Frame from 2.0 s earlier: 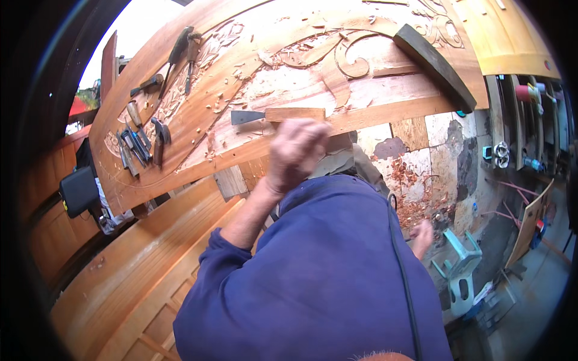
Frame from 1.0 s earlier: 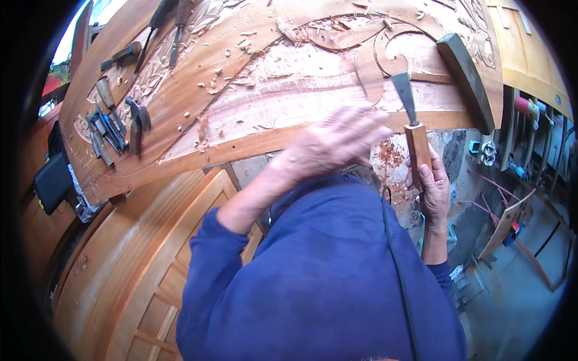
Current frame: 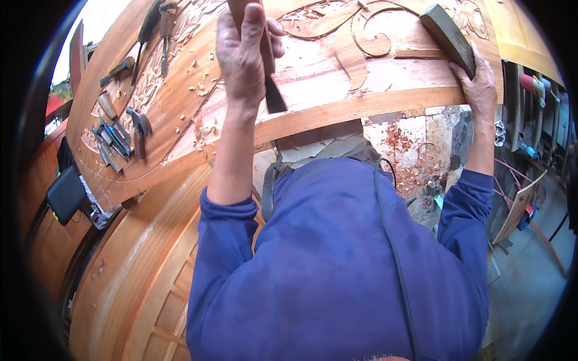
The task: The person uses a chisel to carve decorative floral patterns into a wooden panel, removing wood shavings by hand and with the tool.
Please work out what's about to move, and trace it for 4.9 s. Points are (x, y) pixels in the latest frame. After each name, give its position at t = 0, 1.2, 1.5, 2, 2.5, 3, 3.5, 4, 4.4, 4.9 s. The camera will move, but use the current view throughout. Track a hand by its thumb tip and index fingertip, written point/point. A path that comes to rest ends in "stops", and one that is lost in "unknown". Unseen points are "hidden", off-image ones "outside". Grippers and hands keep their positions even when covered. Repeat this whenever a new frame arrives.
wide flat chisel with wooden handle: (260, 47) (283, 41) (288, 38) (282, 42) (279, 47) (283, 46) (282, 58) (323, 66) (372, 106) (375, 90)
dark wooden mallet block: (452, 43) (452, 23) (425, 14) (392, 4) (388, 0) outside (398, 9) (408, 20) (405, 37) (405, 37)
left hand: (252, 12)/(258, 10) outside outside outside outside/(275, 1) outside (281, 13)/(279, 13) (351, 68)/(326, 45) (423, 114)/(414, 93) (427, 102)/(402, 73)
right hand: (453, 63)/(472, 43) (431, 46)/(448, 17) outside outside outside outside (326, 1)/outside (421, 48)/(420, 13) (423, 100)/(410, 64) (416, 98)/(403, 83)

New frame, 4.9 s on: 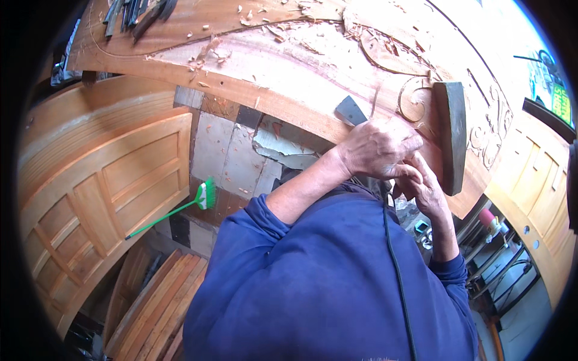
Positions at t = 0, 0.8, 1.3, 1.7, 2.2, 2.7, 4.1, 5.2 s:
wide flat chisel with wooden handle: (377, 140) (358, 123) (354, 119) (350, 117) (344, 111) (339, 109) (350, 126) (345, 130)
left hand: (416, 180)/(411, 145) (393, 131)/(382, 129) (382, 117)/(376, 118) (380, 117)/(373, 115) (369, 99)/(366, 101) (369, 98)/(362, 98) (381, 128)/(372, 129) (373, 131)/(360, 131)
right hand: (405, 171)/(400, 151) (391, 150)/(384, 148) (382, 139)/(375, 133) (383, 139)/(375, 132) (377, 125)/(367, 118) (373, 119)/(365, 117) (377, 149)/(366, 148) (365, 147)/(354, 146)

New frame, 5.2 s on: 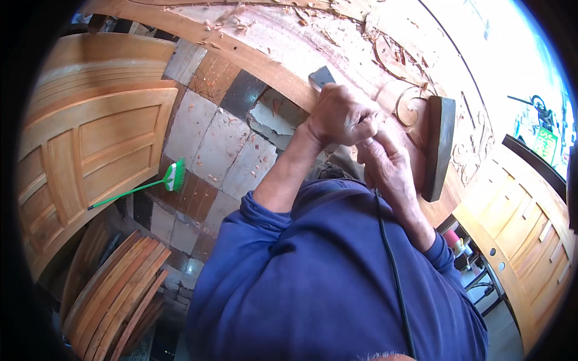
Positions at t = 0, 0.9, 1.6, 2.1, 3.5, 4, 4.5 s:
wide flat chisel with wooden handle: (348, 119) (312, 136) (285, 126) (287, 123) (311, 112) (314, 118) (309, 126)
left hand: (374, 125)/(360, 125) (340, 142)/(331, 138) (315, 139)/(300, 136) (318, 140)/(302, 131) (336, 131)/(317, 125) (341, 123)/(326, 119) (334, 141)/(316, 131)
right hand: (365, 138)/(353, 136) (319, 159)/(311, 150) (288, 145)/(292, 129) (286, 142)/(286, 131) (309, 137)/(321, 123) (323, 164)/(327, 144) (296, 145)/(314, 142)

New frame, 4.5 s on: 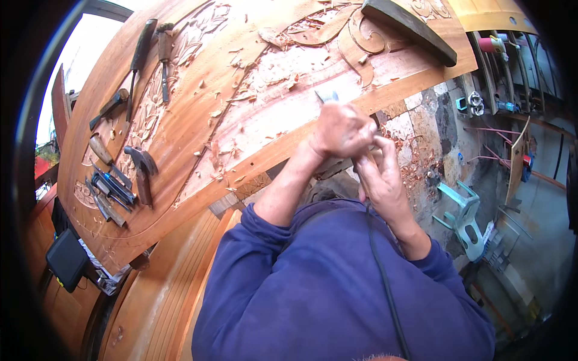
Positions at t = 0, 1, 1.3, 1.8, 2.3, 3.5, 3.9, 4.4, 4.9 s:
wide flat chisel with wooden handle: (349, 137) (345, 123) (347, 126) (344, 106) (342, 106) (362, 84) (341, 95) (347, 102) (346, 92)
left hand: (371, 125)/(354, 131) (372, 114)/(356, 120) (373, 113)/(354, 118) (370, 92)/(352, 103) (368, 90)/(350, 100) (380, 78)/(368, 87) (369, 102)/(353, 97) (374, 112)/(357, 105) (373, 100)/(359, 98)
right hand: (360, 157)/(363, 140) (363, 142)/(362, 133) (362, 138)/(362, 130) (358, 120)/(358, 115) (353, 113)/(355, 107) (380, 101)/(377, 92) (360, 133)/(364, 106) (360, 119)/(354, 113) (361, 110)/(356, 109)

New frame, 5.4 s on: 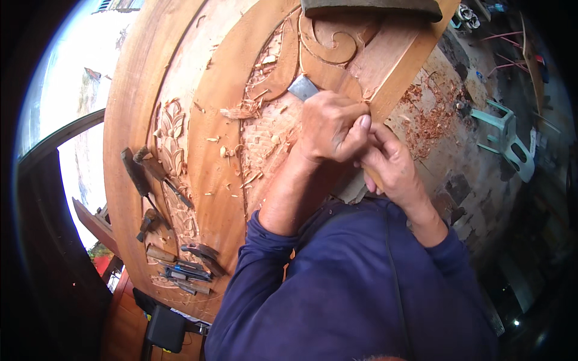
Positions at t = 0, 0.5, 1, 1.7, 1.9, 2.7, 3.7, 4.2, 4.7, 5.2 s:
wide flat chisel with wooden handle: (341, 132) (346, 127) (361, 111) (413, 101) (420, 75) (306, 24) (232, 100) (235, 118) (235, 98) (245, 108)
left hand: (368, 124)/(358, 124) (372, 113)/(361, 114) (378, 97)/(374, 92) (269, 49)/(272, 49) (247, 82)/(243, 67) (312, 183)/(299, 177) (153, 100)/(165, 57) (169, 89)/(166, 79) (160, 102)/(150, 75) (185, 74)/(180, 58)
right hand: (361, 147)/(354, 137) (366, 136)/(357, 128) (381, 111)/(368, 99) (437, 114)/(427, 91) (462, 88)/(452, 58) outside (195, 59)/(186, 68) (192, 86)/(177, 83) (192, 52)/(189, 71) (211, 71)/(194, 68)

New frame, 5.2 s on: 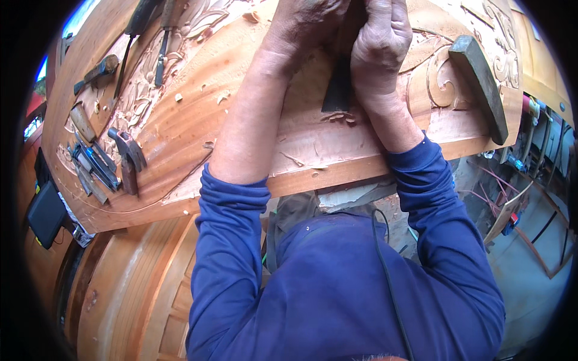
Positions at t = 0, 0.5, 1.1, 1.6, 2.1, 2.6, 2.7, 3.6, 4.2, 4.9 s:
wide flat chisel with wooden handle: (345, 43) (398, 29) (361, 36) (350, 48) (353, 52) (409, 37) (399, 26) (381, 31) (372, 35) (357, 59)
right hand: outside outside outside outside outside outside outside outside outside (409, 3)/outside

